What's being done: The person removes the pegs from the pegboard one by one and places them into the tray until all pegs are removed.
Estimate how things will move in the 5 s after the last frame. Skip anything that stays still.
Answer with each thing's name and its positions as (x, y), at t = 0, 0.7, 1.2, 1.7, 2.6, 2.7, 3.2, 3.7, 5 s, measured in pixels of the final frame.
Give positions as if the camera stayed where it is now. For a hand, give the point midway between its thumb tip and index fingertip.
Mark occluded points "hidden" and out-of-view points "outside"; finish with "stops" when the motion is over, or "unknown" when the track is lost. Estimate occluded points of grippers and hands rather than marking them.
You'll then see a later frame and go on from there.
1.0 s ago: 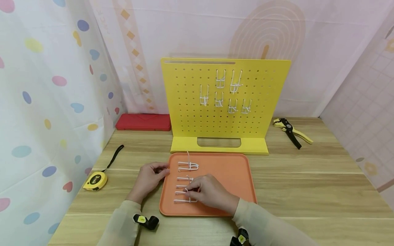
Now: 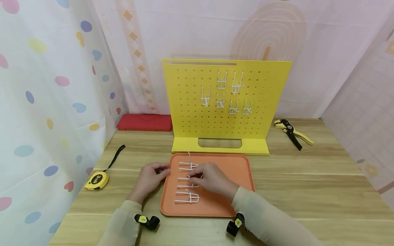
right hand: (179, 178) (179, 177) (179, 176) (179, 176) (224, 136) (229, 129) (239, 112) stops

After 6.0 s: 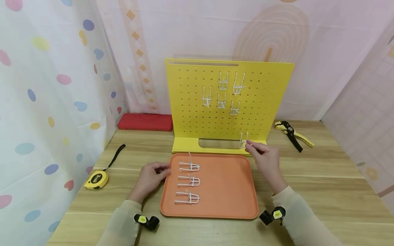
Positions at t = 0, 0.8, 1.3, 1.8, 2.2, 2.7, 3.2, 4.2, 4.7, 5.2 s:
small white wire peg hook: (244, 141) (210, 151) (211, 161) (212, 166) stops
right hand: (237, 143) (204, 152) (202, 158) stops

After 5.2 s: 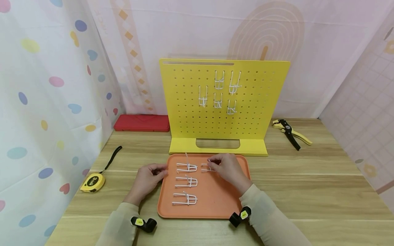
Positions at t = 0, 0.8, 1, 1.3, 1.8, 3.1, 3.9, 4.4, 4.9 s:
small white wire peg hook: (231, 108) (231, 108) (231, 108) (231, 108) (231, 108) (231, 108) (234, 133) (229, 156) (212, 172)
right hand: (198, 162) (201, 158) (208, 147) (222, 127) (227, 114) (222, 112) (227, 134) (222, 152) (208, 167)

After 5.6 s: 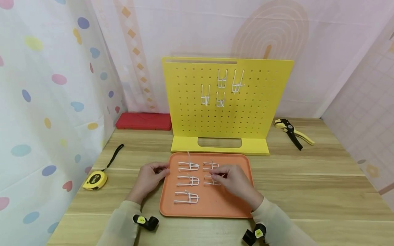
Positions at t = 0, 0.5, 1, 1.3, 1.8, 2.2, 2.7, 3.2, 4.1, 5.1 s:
right hand: (201, 174) (201, 174) (202, 176) (202, 177) (201, 177) (205, 172) (218, 143) (217, 113) (211, 106) (210, 108)

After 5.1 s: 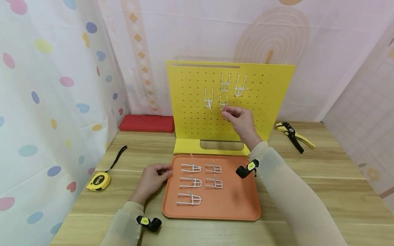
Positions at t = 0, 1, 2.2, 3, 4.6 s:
small white wire peg hook: (223, 103) (230, 119) (232, 173) (218, 194) (215, 199)
right hand: (213, 110) (220, 126) (230, 169) (212, 188) (207, 192)

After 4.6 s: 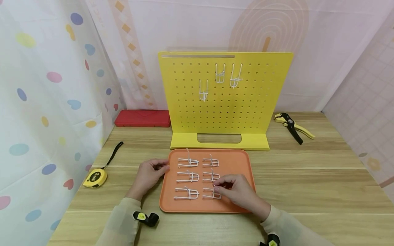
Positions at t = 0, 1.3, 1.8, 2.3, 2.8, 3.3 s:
right hand: (204, 186) (204, 186) (211, 173) (227, 131) (232, 94) (229, 82)

